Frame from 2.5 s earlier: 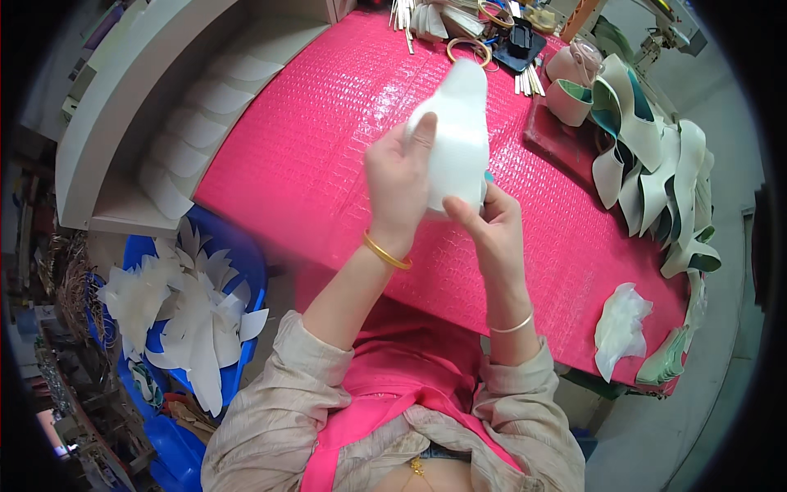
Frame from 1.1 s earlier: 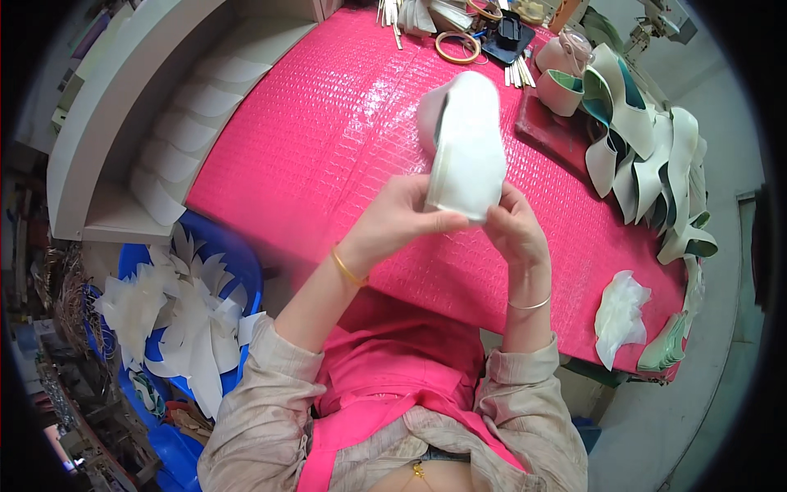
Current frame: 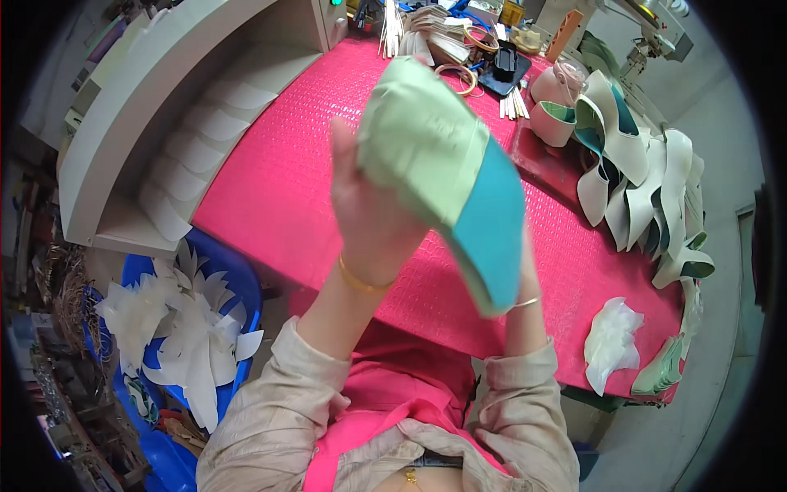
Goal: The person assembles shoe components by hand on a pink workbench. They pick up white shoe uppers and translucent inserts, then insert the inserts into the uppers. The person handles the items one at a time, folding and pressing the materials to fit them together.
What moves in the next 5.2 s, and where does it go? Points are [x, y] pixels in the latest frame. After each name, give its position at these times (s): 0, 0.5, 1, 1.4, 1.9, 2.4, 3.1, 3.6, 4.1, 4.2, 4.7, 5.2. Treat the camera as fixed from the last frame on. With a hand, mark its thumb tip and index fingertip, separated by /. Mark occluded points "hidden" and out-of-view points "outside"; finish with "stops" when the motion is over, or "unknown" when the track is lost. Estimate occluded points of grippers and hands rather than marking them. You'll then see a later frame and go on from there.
white shoe upper with green and teal lining: [445, 170] [494, 254] [478, 219] [462, 218] [440, 241] [442, 247] [460, 158] [418, 220] stops
left hand: [329, 123]/[411, 81] [415, 168]/[480, 185] [437, 266]/[466, 265] [426, 264]/[462, 250] [395, 247]/[386, 217] [434, 291]/[444, 280] [471, 198]/[464, 200] [428, 267]/[423, 264] [431, 252]/[416, 253] [427, 251]/[415, 251] [435, 284]/[443, 261] [455, 282]/[459, 260]
right hand: [475, 205]/[465, 198] [591, 175]/[577, 170] [526, 184]/[524, 199] [502, 149]/[504, 167] [493, 237]/[514, 229] [487, 301]/[480, 280] [522, 202]/[514, 193] [470, 260]/[468, 257] [457, 252]/[465, 236] [456, 251]/[465, 237] [455, 250]/[461, 238] [470, 244]/[467, 234]

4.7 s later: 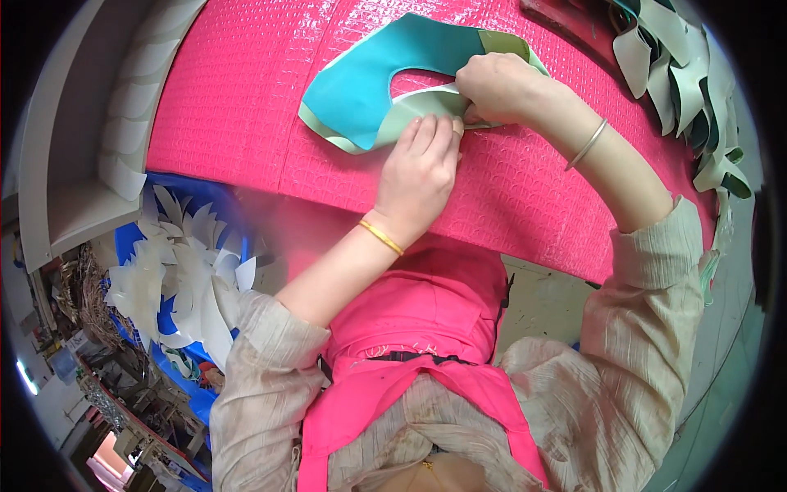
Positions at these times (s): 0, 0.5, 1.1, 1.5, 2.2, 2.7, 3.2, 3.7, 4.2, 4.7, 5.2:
white shoe upper with green and teal lining: [412, 80] [416, 78] [437, 61] [458, 52] [512, 47] [568, 46] [507, 53] [496, 62] [513, 65] [538, 67] [508, 80]
left hand: [454, 160]/[462, 128] [481, 156]/[483, 125] [512, 147]/[514, 113] [527, 136]/[529, 101] [520, 131]/[522, 110] [534, 121]/[535, 112] [450, 153]/[452, 141] [455, 151]/[464, 131] [475, 159]/[485, 135] [480, 154]/[495, 134] [471, 167]/[483, 135]
right hand: [475, 114]/[481, 99] [494, 106]/[488, 94] [520, 94]/[519, 89] [518, 84]/[511, 72] [537, 91]/[538, 78] [574, 94]/[562, 77] [490, 120]/[485, 95] [492, 105]/[479, 85] [504, 112]/[500, 98] [538, 119]/[526, 97] [498, 109]/[491, 86]

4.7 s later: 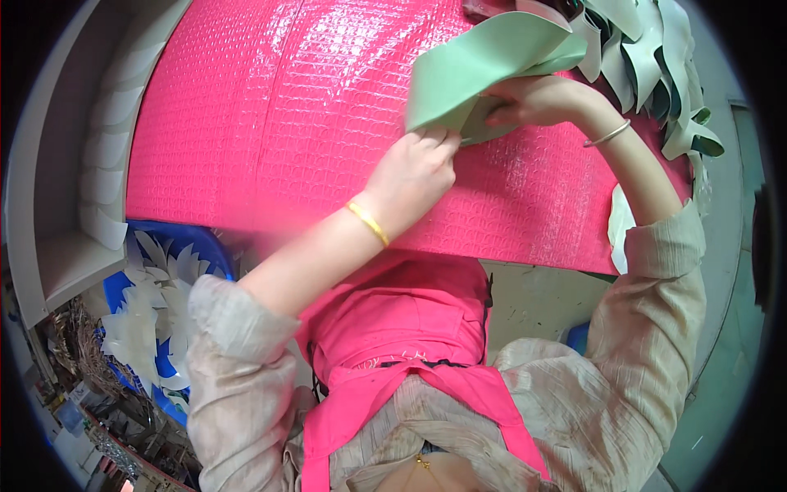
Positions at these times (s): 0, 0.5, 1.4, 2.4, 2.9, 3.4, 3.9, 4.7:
white shoe upper with green and teal lining: [486, 71] [458, 89] [460, 72] [484, 86] [467, 98] [463, 118] [474, 98] [412, 123]
left hand: [439, 166]/[451, 145] [433, 181]/[440, 148] [480, 165]/[481, 134] [404, 185]/[398, 155] [447, 214]/[456, 186] [471, 215]/[468, 164] [497, 218]/[504, 175] [419, 222]/[397, 162]
right hand: [493, 122]/[479, 102] [452, 119]/[443, 98] [486, 100]/[470, 85] [450, 172]/[436, 120] [527, 187]/[524, 172] [529, 213]/[532, 209] [527, 204]/[531, 204] [486, 102]/[479, 44]

